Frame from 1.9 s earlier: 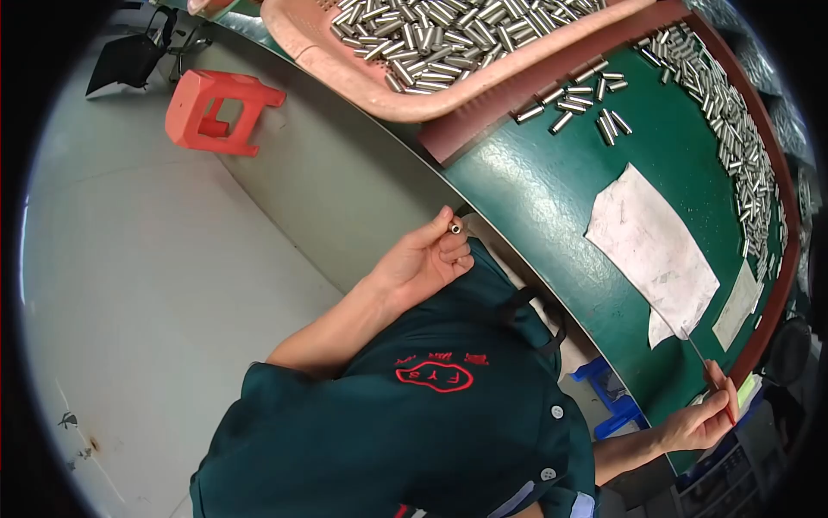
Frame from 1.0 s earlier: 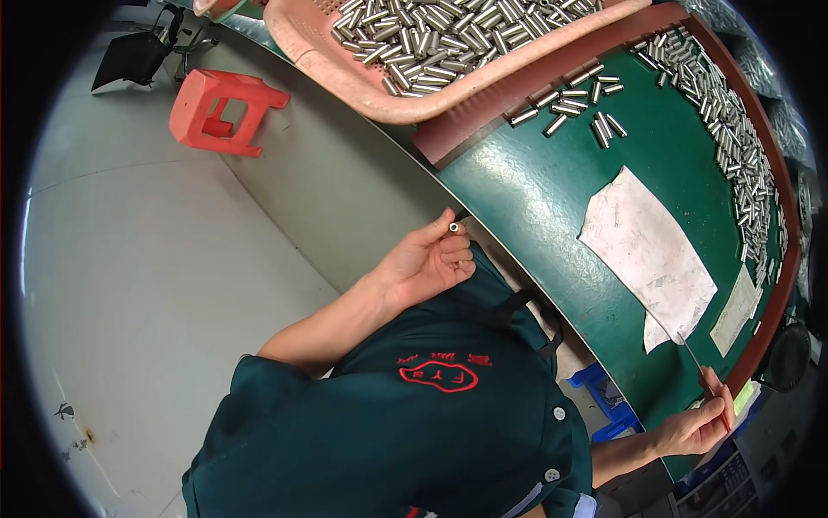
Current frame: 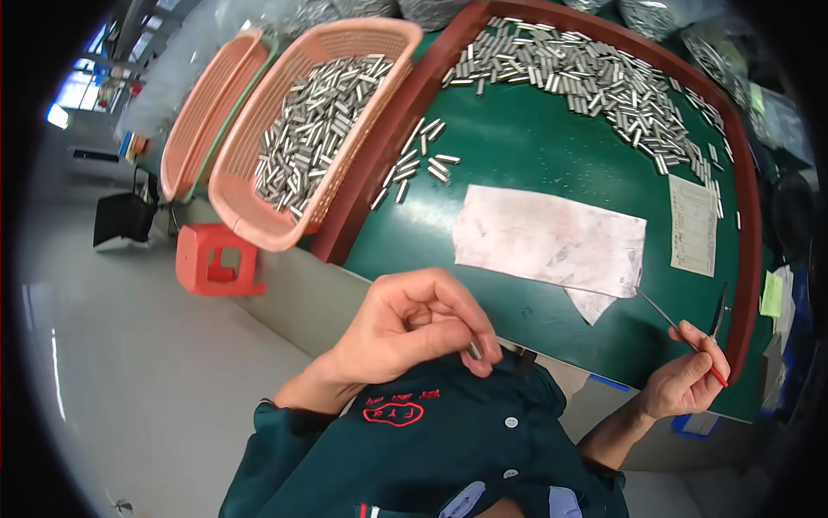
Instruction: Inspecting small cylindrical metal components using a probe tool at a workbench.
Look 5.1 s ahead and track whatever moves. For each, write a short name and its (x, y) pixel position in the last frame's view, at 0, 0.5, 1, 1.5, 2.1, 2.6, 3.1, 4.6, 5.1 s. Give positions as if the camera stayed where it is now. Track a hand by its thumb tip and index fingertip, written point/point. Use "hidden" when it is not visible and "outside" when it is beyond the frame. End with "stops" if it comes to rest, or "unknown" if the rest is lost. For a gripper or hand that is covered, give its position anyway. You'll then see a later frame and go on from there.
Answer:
thin metal probe with red handle: (686, 338) (674, 346) (676, 344) (676, 347) (677, 347) (678, 346) (674, 343) (632, 200) (629, 207)
small metal cylinder: (475, 350) (559, 158) (550, 164) hidden hidden hidden hidden hidden hidden
small metal cylinder: hidden hidden hidden hidden hidden hidden (517, 99) (561, 140) (568, 148)
left hand: (465, 311)/(471, 312) (560, 165)/(566, 146) (551, 159)/(559, 142) (438, 114)/(455, 77) (474, 81)/(469, 83) (474, 89)/(474, 73) (513, 98)/(519, 79) (554, 138)/(554, 129) (559, 148)/(561, 138)
right hand: (704, 358)/(706, 335) (695, 366)/(695, 350) (703, 364)/(699, 347) (706, 366)/(698, 348) (705, 365)/(700, 345) (706, 365)/(702, 345) (706, 363)/(701, 346) (625, 222)/(636, 209) (608, 215)/(628, 206)

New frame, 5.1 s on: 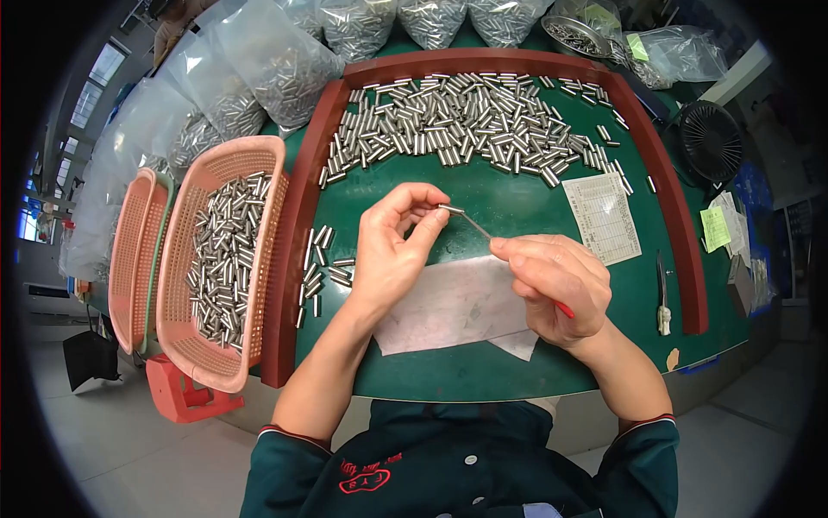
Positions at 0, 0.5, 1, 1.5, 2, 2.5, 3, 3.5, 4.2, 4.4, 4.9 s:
thin metal probe with red handle: (514, 260) (503, 258) (514, 266) (515, 264) (510, 261) (513, 271) (518, 263) (520, 265) (514, 274) (557, 238) (540, 210)
small metal cylinder: (450, 208) (448, 208) (463, 215) (445, 204) (452, 209) (460, 221) (449, 212) (447, 214) (446, 211) (434, 202) (442, 212)
left hand: (442, 213)/(442, 202) (450, 219)/(442, 205) (455, 221)/(451, 215) (431, 200)/(437, 204) (440, 208)/(443, 211) (454, 222)/(454, 219) (434, 210)/(438, 204) (436, 216)/(439, 206) (438, 217)/(437, 206) (423, 207)/(424, 198) (432, 214)/(433, 205)
right hand: (496, 276)/(511, 262) (487, 280)/(497, 262) (493, 292)/(516, 270) (504, 295)/(520, 276) (495, 282)/(512, 267) (495, 289)/(513, 270) (515, 284)/(521, 274) (514, 282)/(521, 273) (515, 300)/(528, 279) (567, 249)/(569, 239) (568, 205)/(562, 200)

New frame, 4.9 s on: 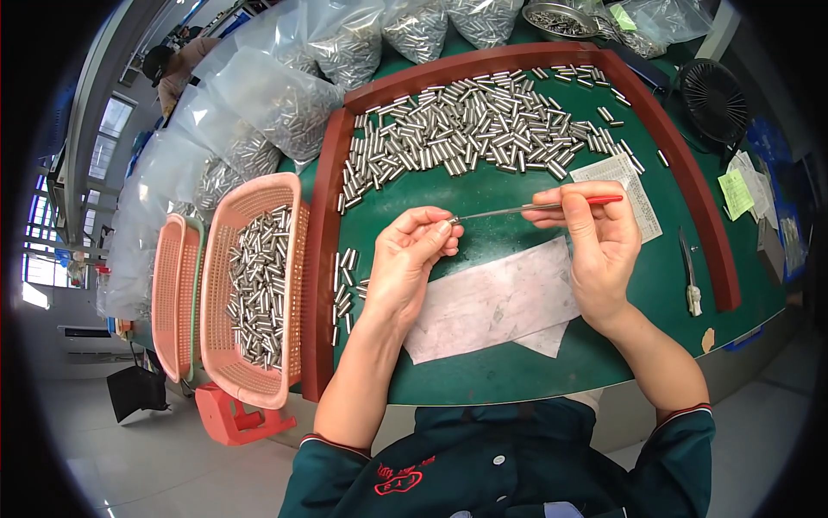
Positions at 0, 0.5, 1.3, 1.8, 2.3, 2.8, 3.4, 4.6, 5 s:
thin metal probe with red handle: (541, 206) (580, 178) (539, 227) (529, 255) (555, 250) (540, 210) (562, 194) (532, 240) (544, 225)
small metal cylinder: (453, 221) (449, 220) (450, 227) (451, 231) (445, 225) (448, 227) (449, 230) (459, 234) (454, 252)
right hand: (567, 197)/(562, 192) (607, 173)/(601, 169) (542, 229)/(552, 223) (510, 268)/(537, 251) (555, 269)/(571, 249) (565, 210)/(566, 200) (588, 191)/(586, 184) (524, 251)/(540, 233) (567, 219)/(576, 218)

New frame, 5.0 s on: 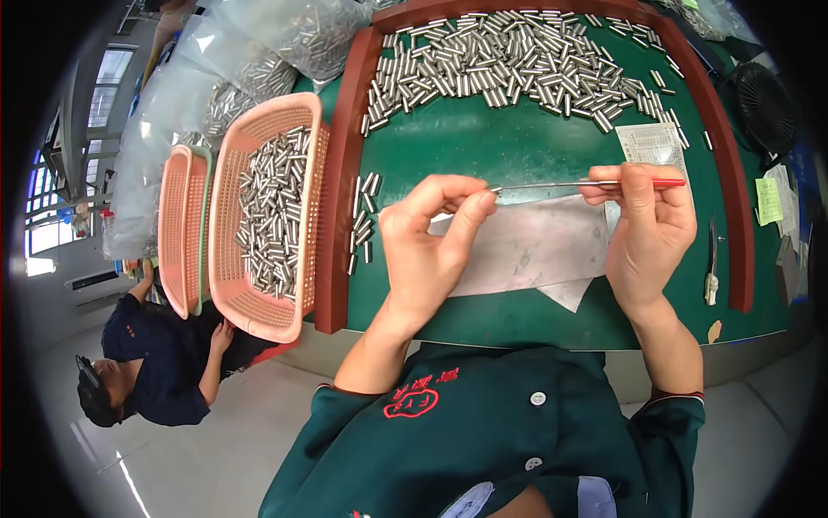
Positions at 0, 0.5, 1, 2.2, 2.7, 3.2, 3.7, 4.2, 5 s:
small metal cylinder: (490, 192) (427, 231) hidden (426, 233) (419, 240) (428, 243) (431, 232) (437, 223) (420, 213)
left hand: (479, 193)/(476, 188) (419, 241)/(416, 228) (432, 249)/(432, 242) (412, 221)/(425, 233) (407, 226)/(420, 238) (415, 231)/(426, 241) (414, 232)/(426, 228) (432, 232)/(428, 220) (399, 213)/(429, 201)
right hand: (617, 184)/(626, 185) (613, 207)/(625, 195) (605, 196)/(613, 188) (629, 179)/(626, 176) (628, 178)/(625, 177) (624, 177)/(624, 177) stops

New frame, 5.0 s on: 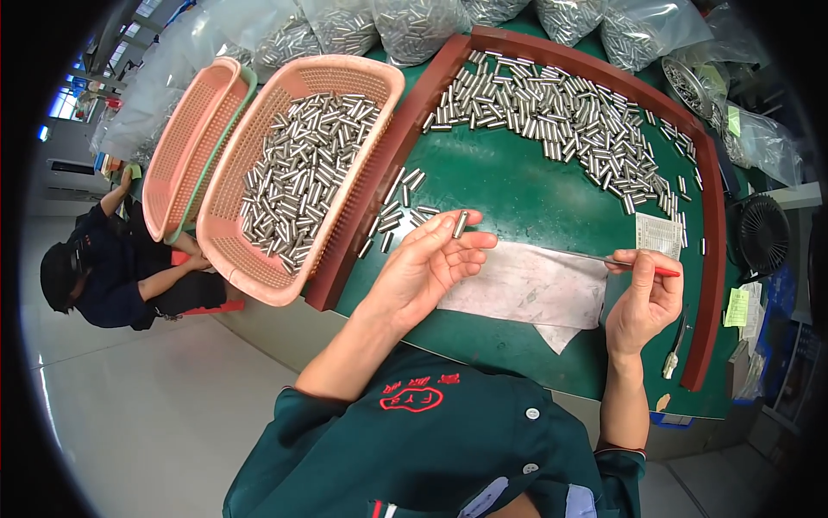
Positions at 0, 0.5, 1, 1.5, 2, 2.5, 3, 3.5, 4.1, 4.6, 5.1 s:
thin metal probe with red handle: (617, 263) (630, 253) (643, 242) (635, 251) (641, 256) (630, 262) (624, 260) (617, 257) (592, 282) (613, 268) (600, 257)
small metal cylinder: hidden hidden hidden hidden (542, 179) (555, 195) (557, 203) (561, 203) (549, 187) (556, 198) (556, 195)
left hand: (443, 218)/(471, 218) (379, 155)/(414, 146) (495, 107)/(482, 109) (481, 125)/(477, 116) (528, 177)/(530, 170) (542, 187)/(542, 189) (544, 195)/(545, 197) (554, 207)/(552, 201) (546, 194)/(542, 188) (551, 203)/(548, 197) (551, 201)/(549, 196)

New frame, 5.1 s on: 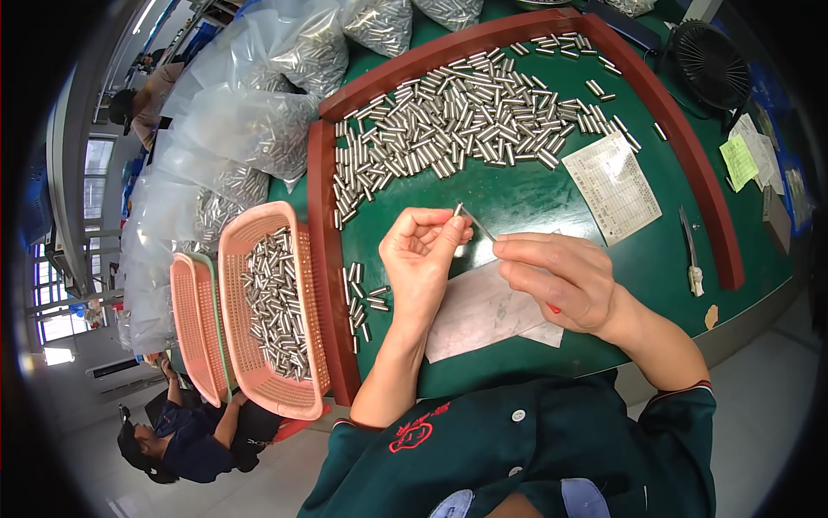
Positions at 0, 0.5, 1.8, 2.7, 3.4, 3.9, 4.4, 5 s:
thin metal probe with red handle: (510, 256) (539, 254) (501, 269) (557, 250) (556, 225) (562, 217) (546, 247) (563, 248)
small metal cylinder: (457, 212) (453, 213) (455, 214) (454, 213) (470, 222) (470, 224) (476, 225) (454, 222)
left hand: (456, 221)/(451, 218) (442, 217)/(447, 210) (451, 221)/(450, 215) (443, 220)/(447, 210) (460, 227)/(465, 219) (459, 227)/(468, 223) (466, 229)/(471, 224) (446, 223)/(448, 218)
right hand: (507, 281)/(512, 266) (541, 278)/(549, 259) (510, 302)/(506, 284) (549, 276)/(561, 258) (567, 224)/(571, 218) (579, 210)/(578, 205) (535, 251)/(553, 236) (548, 269)/(568, 251)

